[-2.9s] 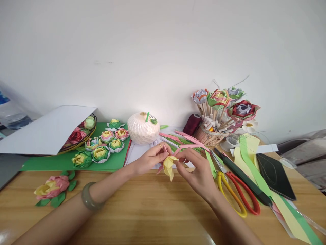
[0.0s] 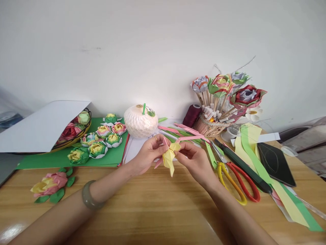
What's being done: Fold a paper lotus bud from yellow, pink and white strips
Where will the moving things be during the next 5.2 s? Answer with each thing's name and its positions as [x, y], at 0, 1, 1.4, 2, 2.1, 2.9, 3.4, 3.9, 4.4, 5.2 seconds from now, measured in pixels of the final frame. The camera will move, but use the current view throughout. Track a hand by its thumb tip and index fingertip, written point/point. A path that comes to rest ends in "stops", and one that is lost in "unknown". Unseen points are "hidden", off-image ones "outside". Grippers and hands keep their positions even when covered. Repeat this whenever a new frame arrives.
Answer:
yellow and pink paper lotus bud: [169, 156] [170, 147] [169, 145] [171, 152] [169, 152] [172, 151] [170, 152] [169, 153] [165, 163] [170, 162]
left hand: [171, 145]/[166, 147] [168, 143]/[164, 144] [165, 140]/[162, 143] [164, 142]/[166, 141] [167, 145]/[169, 142] [169, 149]/[176, 147] [169, 147]/[176, 144] [168, 148]/[172, 148] [169, 155]/[167, 154] [171, 151]/[170, 149]
right hand: [173, 152]/[173, 153] [180, 149]/[176, 146] [177, 155]/[170, 153] [176, 148]/[173, 139] [175, 149]/[175, 137] [179, 148]/[176, 144] [178, 148]/[176, 144] [178, 149]/[177, 145] [170, 156]/[175, 157] [173, 151]/[177, 152]

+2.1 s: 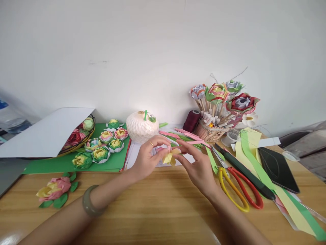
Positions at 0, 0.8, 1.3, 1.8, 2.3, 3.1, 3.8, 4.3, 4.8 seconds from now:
yellow and pink paper lotus bud: [170, 157] [173, 156] [170, 157] [170, 157] [166, 168] [170, 167] [170, 168] [170, 168] [169, 166]
left hand: [167, 150]/[169, 147] [170, 153]/[176, 152] [170, 151]/[176, 149] [169, 153]/[172, 153] [169, 159]/[168, 158] [172, 156]/[171, 154] [173, 156]/[169, 156] stops
right hand: [176, 154]/[176, 142] [179, 153]/[176, 149] [178, 153]/[177, 149] [178, 154]/[177, 150] [171, 161]/[175, 162] [174, 156]/[177, 157] [174, 158]/[175, 161] [173, 157]/[173, 159] [172, 159]/[172, 163]

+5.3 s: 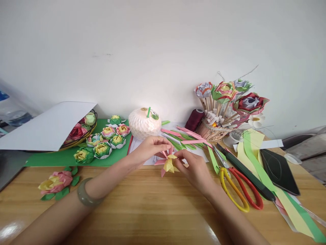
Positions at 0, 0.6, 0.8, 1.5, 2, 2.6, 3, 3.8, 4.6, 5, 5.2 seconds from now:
yellow and pink paper lotus bud: [169, 163] [177, 148] [177, 150] [175, 149] [174, 153] [172, 156] [173, 157] [172, 166] [169, 163] [169, 160] [169, 160]
left hand: [173, 146]/[173, 152] [172, 149]/[177, 151] [170, 147]/[174, 149] [168, 141]/[171, 144] [169, 150]/[170, 149] [172, 154]/[172, 152] [172, 150]/[171, 147] [164, 153]/[170, 150] [175, 156]/[172, 151] [173, 155]/[170, 148] [173, 154]/[170, 149]
right hand: [175, 158]/[173, 159] [182, 151]/[183, 158] [181, 149]/[184, 159] [192, 142]/[193, 153] [181, 149]/[178, 147] [176, 154]/[175, 152] [182, 153]/[178, 149] [180, 153]/[175, 150] [174, 156]/[171, 153] stops

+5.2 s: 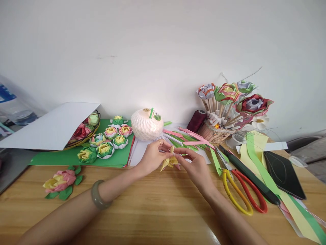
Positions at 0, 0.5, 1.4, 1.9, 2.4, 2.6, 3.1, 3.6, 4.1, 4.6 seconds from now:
left hand: [175, 155]/[172, 150] [175, 155]/[171, 151] [176, 157]/[172, 151] [176, 157]/[172, 151] [175, 157]/[174, 152] [172, 157]/[172, 152] [171, 156]/[172, 153] [172, 158]/[171, 154] [171, 158]/[168, 155] [170, 157]/[167, 157]
right hand: [176, 154]/[173, 151] [175, 154]/[173, 151] [177, 154]/[175, 155] [175, 154]/[178, 158] [175, 155]/[176, 158] [175, 154]/[173, 158] stops

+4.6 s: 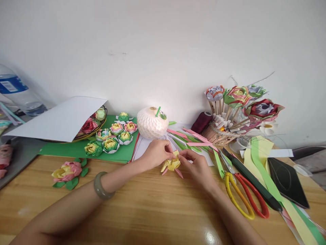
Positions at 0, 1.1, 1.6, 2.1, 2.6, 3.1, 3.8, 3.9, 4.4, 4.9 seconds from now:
yellow and pink paper lotus bud: [173, 164] [173, 163] [175, 164] [175, 164] [174, 162] [172, 165] [174, 155] [174, 155] [178, 156] [181, 150]
left hand: [174, 156]/[171, 156] [176, 155]/[173, 157] [176, 156]/[177, 158] [173, 159]/[174, 158] [173, 155]/[177, 150] [180, 151]/[178, 154] [176, 146]/[173, 144] [178, 146]/[174, 145] [175, 136]/[178, 140] [183, 157]/[185, 144]
right hand: [179, 155]/[177, 159] [178, 155]/[176, 158] [179, 155]/[177, 158] [180, 154]/[178, 156] [182, 154]/[177, 157] [182, 158]/[176, 156] [166, 168]/[181, 139] [170, 164]/[177, 143] [177, 157]/[177, 154] [182, 152]/[181, 149]

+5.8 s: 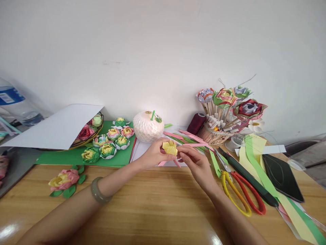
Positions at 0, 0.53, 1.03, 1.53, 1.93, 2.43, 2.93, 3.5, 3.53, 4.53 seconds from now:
yellow and pink paper lotus bud: [170, 150] [170, 151] [170, 152] [171, 153] [170, 150] [171, 149] [177, 149] [176, 152] [176, 152] [173, 157]
left hand: [179, 158]/[176, 146] [181, 157]/[178, 158] [177, 150]/[172, 158] unknown
right hand: [180, 154]/[175, 150] [179, 153]/[179, 154] [180, 153]/[180, 153] [181, 153]/[181, 154] [181, 154]/[178, 151] [184, 151]/[180, 153] [190, 148]/[187, 148] [185, 152]/[181, 152] [185, 152]/[181, 152] [180, 154]/[175, 150]

